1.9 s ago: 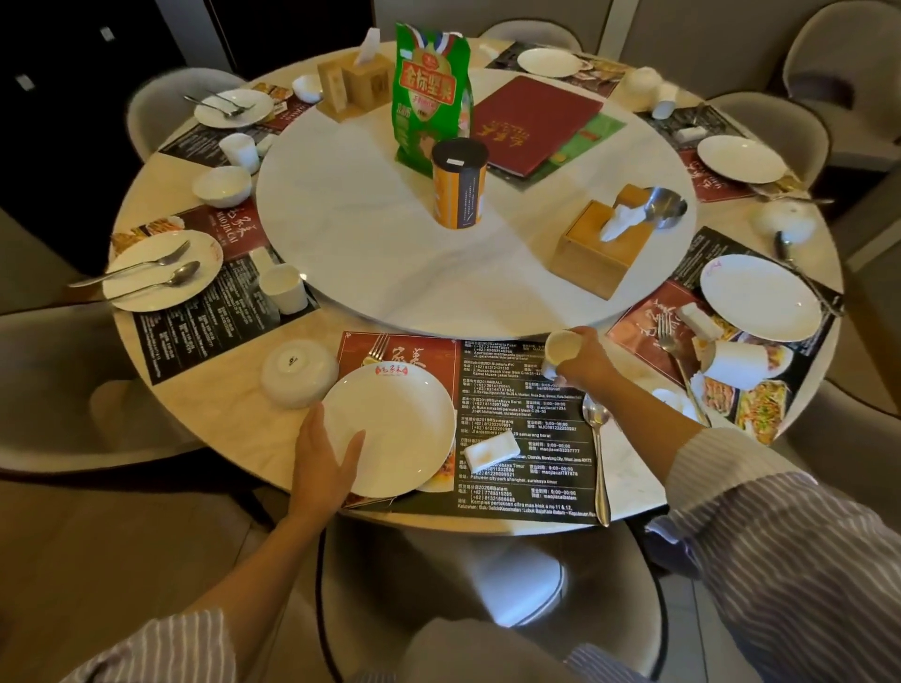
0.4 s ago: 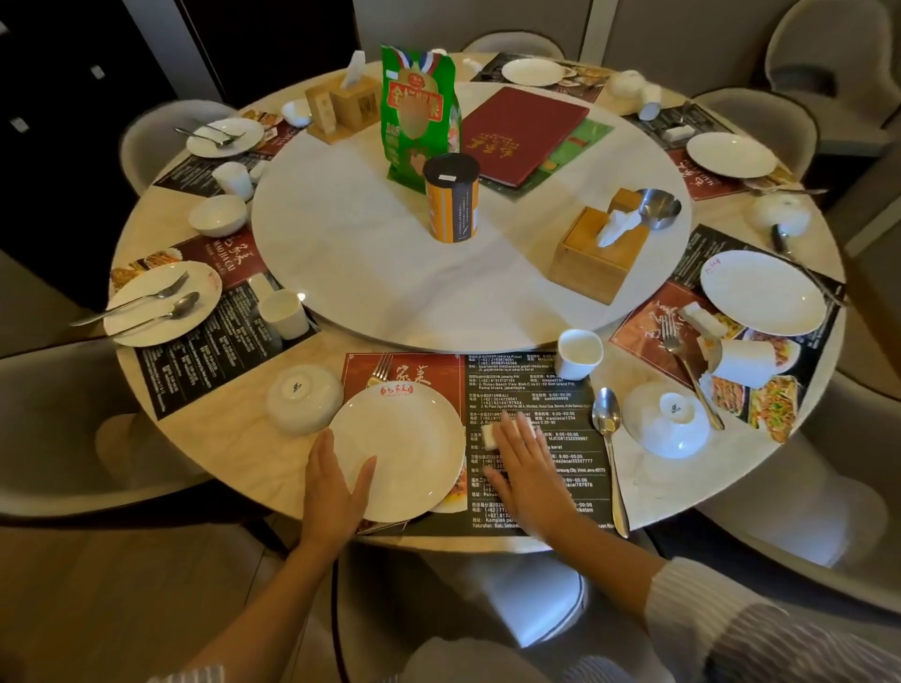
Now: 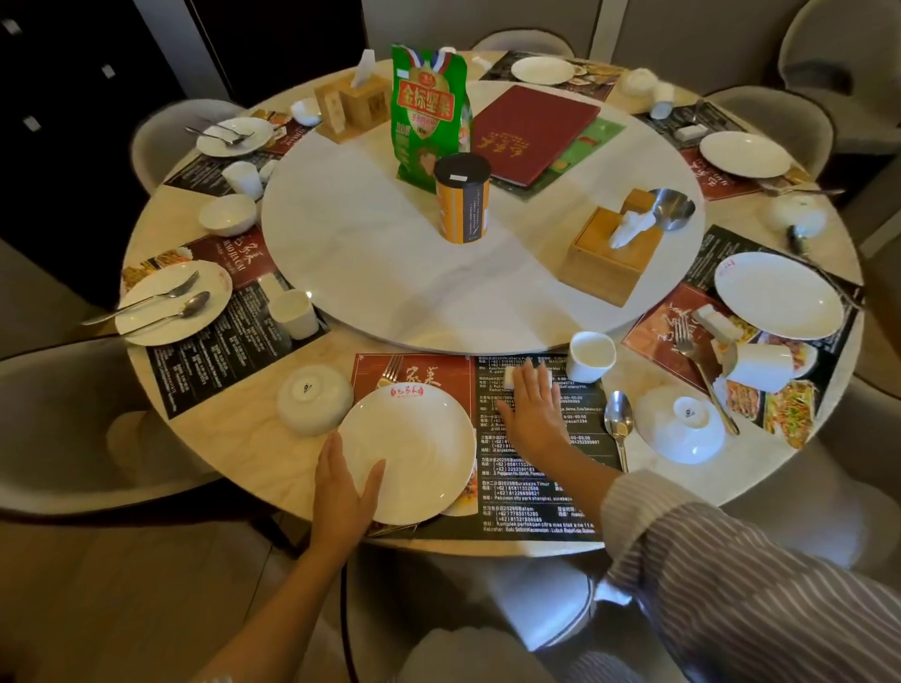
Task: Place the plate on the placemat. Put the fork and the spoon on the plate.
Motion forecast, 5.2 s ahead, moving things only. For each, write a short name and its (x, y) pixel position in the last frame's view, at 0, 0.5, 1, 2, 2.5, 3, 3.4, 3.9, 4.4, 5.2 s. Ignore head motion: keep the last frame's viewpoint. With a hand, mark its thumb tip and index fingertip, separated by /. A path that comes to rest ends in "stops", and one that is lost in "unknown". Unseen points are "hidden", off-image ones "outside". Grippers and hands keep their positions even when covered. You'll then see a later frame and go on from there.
white plate with red logo: (405, 452) (405, 452) (405, 452) (475, 483) stops
metal fork: (389, 373) (389, 373) (389, 373) (389, 373) (389, 373) (369, 407) (371, 406) (370, 422) (403, 430) (460, 510)
metal spoon: (621, 444) (621, 444) (621, 444) (621, 444) (621, 444) (621, 464) (537, 503) (497, 518) (494, 525) (494, 531)
left hand: (387, 462)/(338, 430) (377, 459)/(338, 430) (349, 466)/(342, 443) (419, 484)/(408, 455) (411, 475)/(399, 453) (357, 457)/(349, 440) (352, 454)/(353, 441) (364, 471)/(358, 453) (389, 475)/(382, 470) (461, 571)/(456, 564)
right hand: (502, 398)/(522, 365) (498, 393)/(517, 357) (466, 443)/(472, 437) (546, 488)/(548, 483) (588, 473)/(597, 468) (623, 490)/(623, 488) (533, 521)/(529, 519) (495, 536)/(500, 528) (502, 540)/(503, 542) (495, 543)/(503, 525)

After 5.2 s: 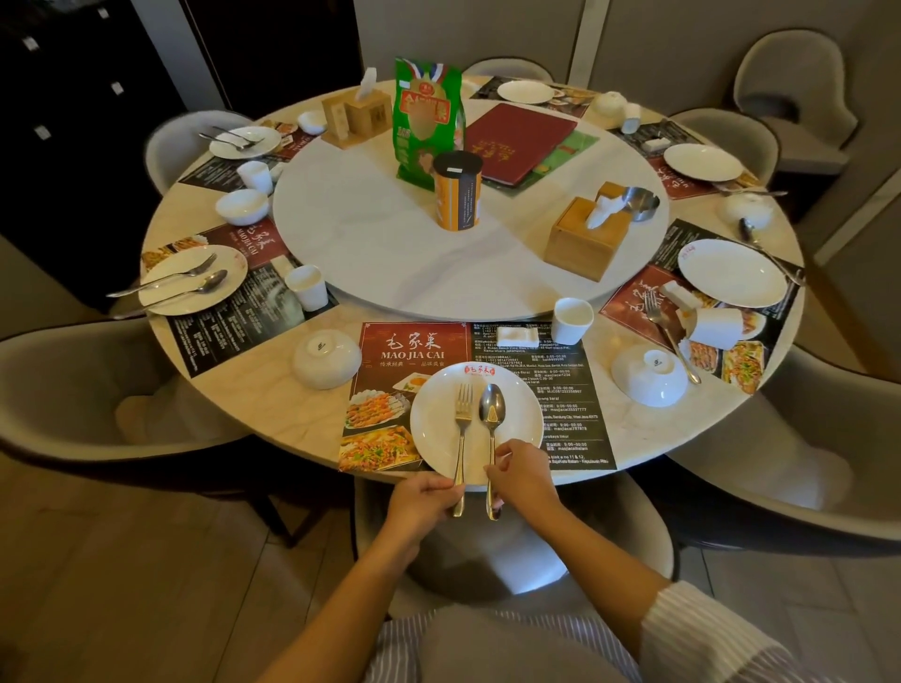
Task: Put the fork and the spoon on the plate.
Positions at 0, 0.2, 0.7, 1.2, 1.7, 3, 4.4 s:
white tea bowl: (327, 359) (327, 359) (327, 359) (326, 356) (338, 348) (354, 321) (352, 321)
left hand: (464, 489)/(459, 486) (465, 491)/(457, 488) (452, 474)/(435, 472) (323, 361)/(300, 366) (324, 332)/(309, 345) (324, 310)/(332, 313) (375, 313)/(375, 286)
right hand: (493, 467)/(500, 454) (493, 466)/(498, 453) (485, 443)/(496, 428) (388, 372)/(389, 371) (365, 342)/(366, 346) (366, 331)/(365, 328) (423, 318)/(443, 294)

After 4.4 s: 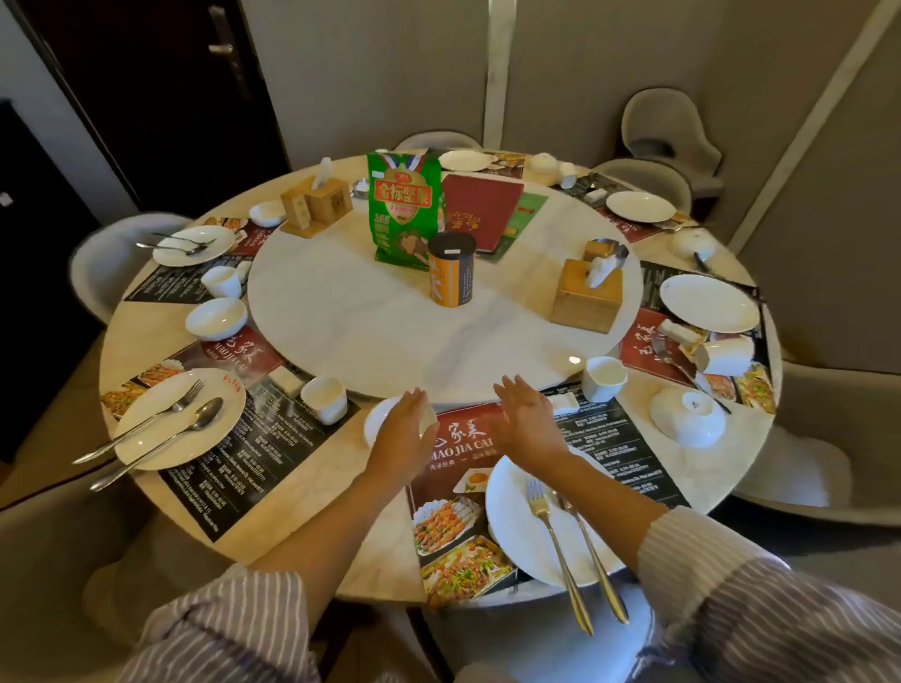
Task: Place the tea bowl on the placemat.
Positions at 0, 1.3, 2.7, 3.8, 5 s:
white plate with red logo: (708, 303) (708, 303) (708, 303) (713, 303) (741, 333)
left hand: (436, 420)/(424, 388) outside (863, 334)/(825, 327) (763, 318)/(734, 326) (803, 346)/(770, 359)
right hand: (489, 415)/(498, 383) outside (885, 309)/(857, 287) (758, 301)/(735, 278) (785, 325)/(755, 301)

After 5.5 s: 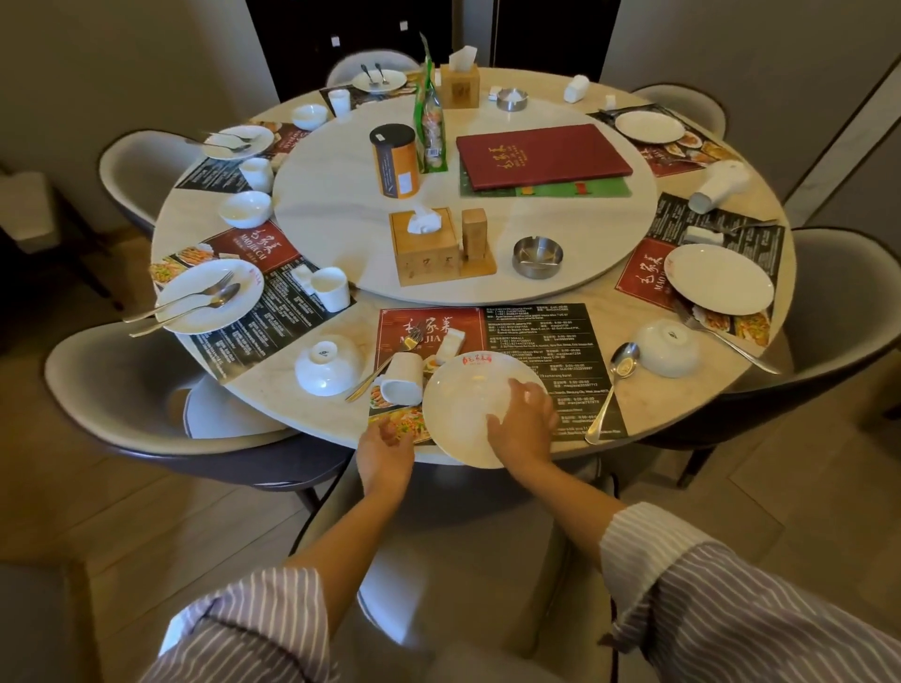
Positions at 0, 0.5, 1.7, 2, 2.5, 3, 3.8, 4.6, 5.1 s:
small white cup: (403, 379) (395, 388) (578, 303) stops
white chopstick rest: (450, 345) (450, 345) (450, 345) (450, 345) (450, 343) (502, 322) (533, 318) stops
metal fork: (377, 372) (377, 372) (377, 372) (377, 372) (377, 372) (377, 372) (377, 372) (399, 354) (398, 380)
left hand: (407, 432)/(386, 419) (402, 419)/(380, 386) (420, 387)/(405, 364) (421, 387)/(406, 364) (420, 390)/(407, 366) (420, 391)/(404, 362) (421, 390)/(405, 361) (391, 377)/(388, 350) (398, 397)/(386, 390)
right hand: (491, 412)/(513, 378) (410, 381)/(368, 372) (556, 302)/(595, 301) (558, 302)/(598, 303) (447, 360)/(444, 343) (467, 333)/(489, 318) (491, 319)/(523, 309) (591, 372)/(604, 366) (609, 411)/(607, 415)

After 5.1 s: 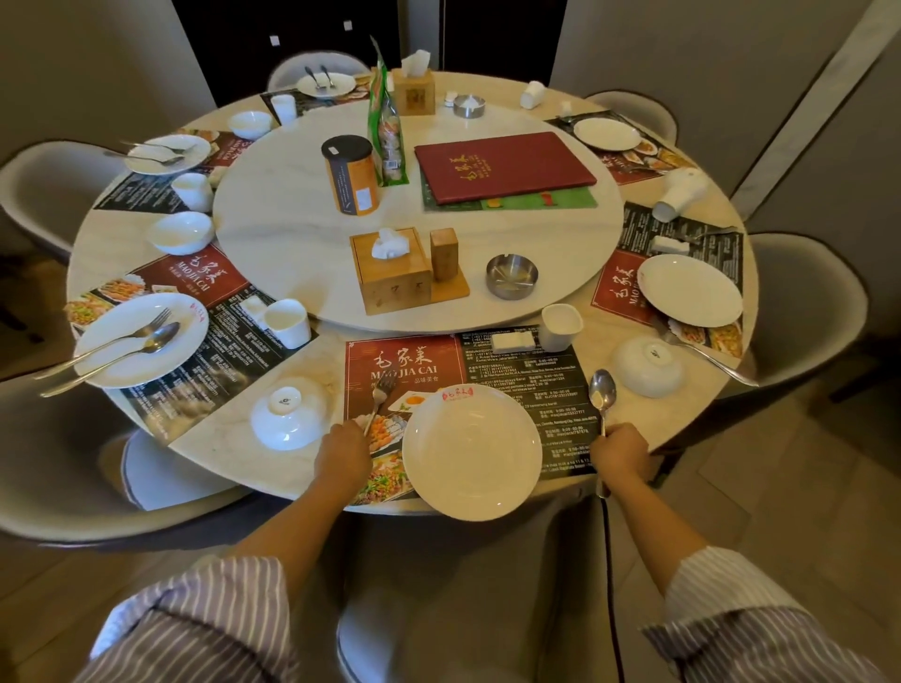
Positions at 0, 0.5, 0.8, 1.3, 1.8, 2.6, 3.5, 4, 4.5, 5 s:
metal fork: (372, 420) (418, 457) (450, 478) (454, 485) (452, 473) stops
metal spoon: (602, 427) (504, 467) (496, 477) (495, 476) (490, 451) stops
white tea bowl: (289, 414) (289, 414) (289, 414) (289, 414) (289, 414) (289, 414) (292, 413) (317, 382) (336, 361) (354, 356)
left hand: (374, 443)/(360, 436) (421, 459)/(417, 471) (453, 493)/(452, 505) (463, 498)/(456, 511) (463, 502)/(432, 498) (456, 495)/(429, 496) (272, 397)/(251, 407) (286, 370)/(294, 390) (307, 340)/(314, 347) (320, 360)/(321, 355)
right hand: (601, 441)/(599, 445) (504, 473)/(500, 481) (497, 481)/(495, 498) (495, 482)/(496, 494) (526, 474)/(543, 454) (519, 470)/(539, 453) (340, 408)/(339, 405) (340, 367)/(336, 370) (347, 363)/(347, 359) (374, 375)/(375, 368)

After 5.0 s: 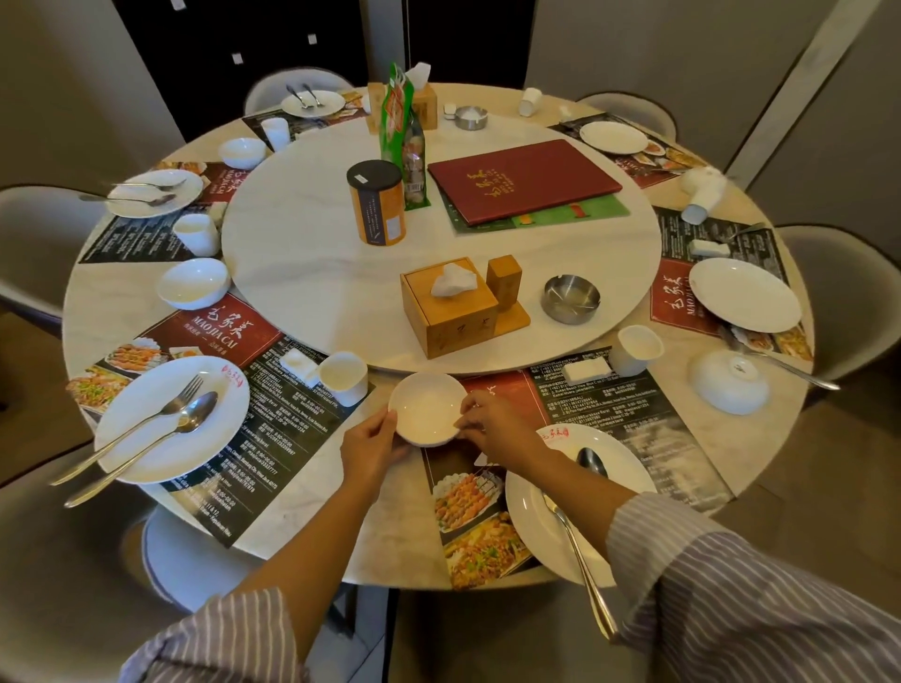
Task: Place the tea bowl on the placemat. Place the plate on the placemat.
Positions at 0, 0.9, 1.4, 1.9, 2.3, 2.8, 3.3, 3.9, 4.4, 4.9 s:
white plate with red logo: (745, 294) (745, 294) (745, 294) (745, 294) (745, 294) (745, 294) (745, 294) (747, 295) (722, 299) (728, 292)
left hand: (394, 419)/(388, 411) (595, 460)/(548, 401) outside outside outside outside/(851, 294) (845, 303)/(797, 295) (817, 322)/(782, 320) (771, 308)/(743, 307) (769, 306)/(740, 303)
right hand: (460, 430)/(456, 420) (661, 445)/(678, 394) outside outside outside outside (890, 267)/(859, 243) (801, 268)/(777, 258) (763, 265)/(733, 253) (773, 260)/(732, 242)

